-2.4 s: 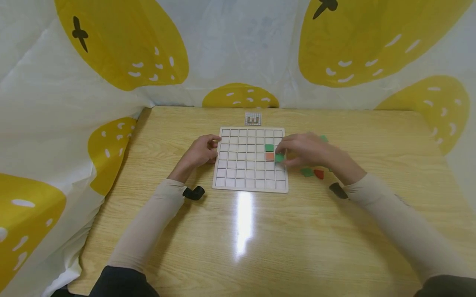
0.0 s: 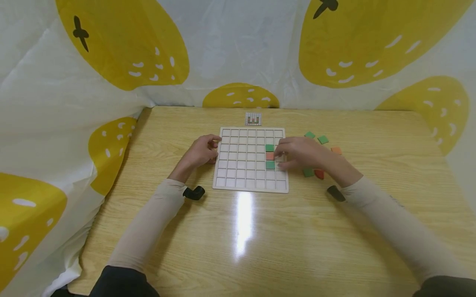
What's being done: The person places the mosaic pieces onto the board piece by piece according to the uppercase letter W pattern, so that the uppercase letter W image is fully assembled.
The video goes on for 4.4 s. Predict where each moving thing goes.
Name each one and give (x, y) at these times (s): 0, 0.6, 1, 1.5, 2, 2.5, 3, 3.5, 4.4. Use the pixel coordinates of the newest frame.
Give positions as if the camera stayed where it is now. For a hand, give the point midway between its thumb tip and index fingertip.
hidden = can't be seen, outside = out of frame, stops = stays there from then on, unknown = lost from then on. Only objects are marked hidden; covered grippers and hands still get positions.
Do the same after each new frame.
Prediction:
right hand: (283, 163) (299, 157) (309, 155) (320, 151) (321, 152) (319, 154) stops

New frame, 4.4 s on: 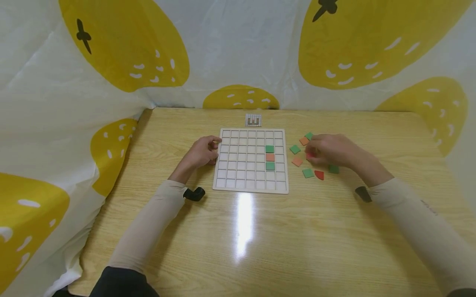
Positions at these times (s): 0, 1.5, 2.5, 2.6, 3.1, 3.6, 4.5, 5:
red quarter-circle tile: (310, 154) (301, 153) (285, 160) (283, 161) (277, 168) (273, 173) stops
right hand: (317, 158) (306, 158) (289, 163) (288, 164) (281, 171) (277, 176) (275, 175) (281, 171)

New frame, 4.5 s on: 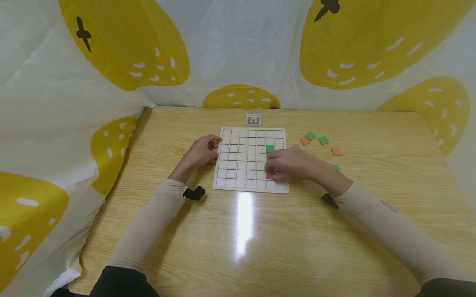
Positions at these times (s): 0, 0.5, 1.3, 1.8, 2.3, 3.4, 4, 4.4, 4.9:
right hand: (275, 176) (281, 172) (299, 169) (308, 172) (315, 175) (314, 176) (314, 171) stops

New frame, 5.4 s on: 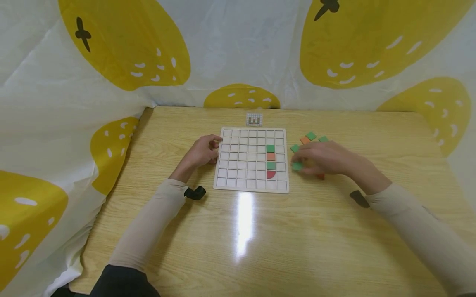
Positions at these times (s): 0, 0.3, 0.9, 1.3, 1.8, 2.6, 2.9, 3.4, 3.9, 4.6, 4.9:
green square tile: (297, 167) (290, 165) (278, 165) (270, 165) (265, 167) (261, 173) stops
right hand: (303, 169) (295, 167) (283, 167) (276, 167) (270, 169) (268, 174) (267, 175) (269, 176) (279, 173) (295, 169) (301, 168)

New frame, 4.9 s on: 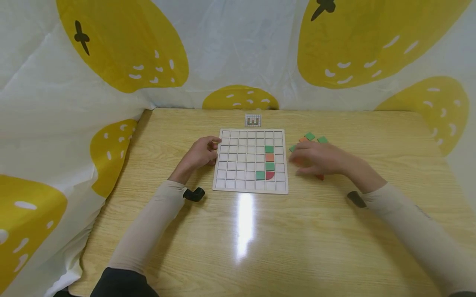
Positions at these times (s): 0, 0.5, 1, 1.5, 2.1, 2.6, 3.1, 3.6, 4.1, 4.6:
orange square tile: (297, 163) (299, 162) (300, 161) (301, 162) (302, 163) (301, 163) (300, 164) (300, 163) (296, 161) (287, 160)
right hand: (300, 168) (307, 166) (309, 165) (308, 163) (307, 165) (308, 165) (307, 165) (307, 165) (305, 163) (292, 162)

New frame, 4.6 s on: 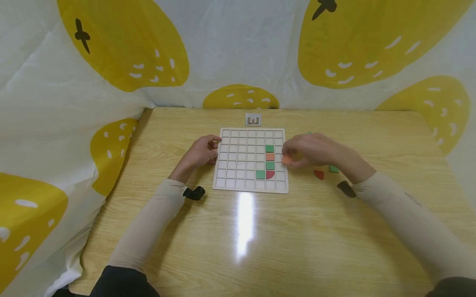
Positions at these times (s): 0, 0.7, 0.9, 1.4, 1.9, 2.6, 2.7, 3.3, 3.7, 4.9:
orange square tile: (287, 160) (274, 160) (271, 161) (263, 165) (257, 168) (251, 172) stops
right hand: (292, 162) (281, 162) (278, 162) (269, 167) (263, 169) (257, 173) (257, 174) (256, 175) (259, 175) (289, 159)

